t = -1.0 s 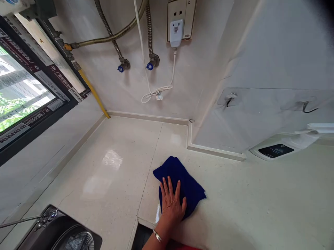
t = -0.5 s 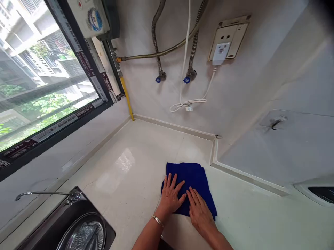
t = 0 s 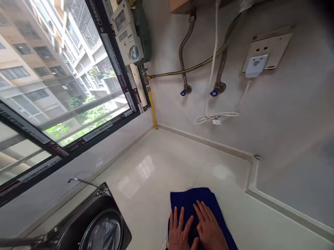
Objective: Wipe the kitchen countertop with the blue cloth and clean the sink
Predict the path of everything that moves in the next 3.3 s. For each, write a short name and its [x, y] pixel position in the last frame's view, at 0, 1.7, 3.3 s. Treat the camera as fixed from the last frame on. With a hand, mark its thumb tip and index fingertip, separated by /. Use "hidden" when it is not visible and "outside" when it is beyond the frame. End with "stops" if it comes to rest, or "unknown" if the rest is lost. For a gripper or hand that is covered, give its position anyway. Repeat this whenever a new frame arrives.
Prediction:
blue cloth: [198, 219] [212, 217] [172, 154]
left hand: [196, 241]/[193, 217] [208, 239]/[209, 218] [169, 155]/[169, 148]

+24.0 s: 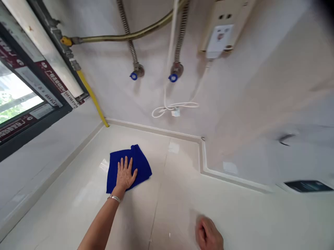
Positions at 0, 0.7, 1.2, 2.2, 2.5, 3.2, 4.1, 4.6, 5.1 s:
blue cloth: [128, 169] [178, 224] [187, 225] [213, 238] [202, 221] [180, 170] [180, 158] [186, 195] [229, 235]
left hand: [136, 170]/[131, 159] [185, 227]/[185, 209] [188, 228]/[189, 211] [205, 232]/[210, 217] [191, 215]/[197, 201] [177, 166]/[179, 156] [178, 154]/[180, 145] [180, 189]/[182, 176] [218, 226]/[227, 213]
right hand: [201, 228]/[199, 233] [201, 225]/[202, 212] [223, 229]/[219, 221] [217, 238]/[216, 219] [204, 220]/[206, 201] [180, 166]/[184, 154] [181, 154]/[186, 145] [186, 190]/[190, 175] [233, 237]/[239, 216]

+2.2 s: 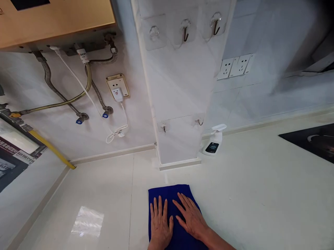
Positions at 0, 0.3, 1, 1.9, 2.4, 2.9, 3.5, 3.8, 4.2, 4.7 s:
blue cloth: [174, 217] [165, 208] [146, 178] [144, 168] [152, 196] [182, 207] [239, 218] [256, 218] [274, 214] [250, 223]
left hand: [170, 217]/[167, 201] [158, 209]/[158, 195] [143, 175]/[142, 166] [142, 165]/[142, 158] [147, 193]/[146, 182] [177, 206]/[176, 192] [234, 215]/[235, 198] [253, 217]/[254, 199] [267, 211]/[276, 198] [242, 218]/[251, 207]
right hand: [179, 216]/[173, 201] [169, 208]/[164, 192] [146, 175]/[147, 163] [145, 165]/[147, 156] [152, 191]/[151, 178] [186, 207]/[183, 189] [248, 221]/[247, 200] [266, 222]/[266, 203] [284, 215]/[287, 198] [258, 221]/[262, 206]

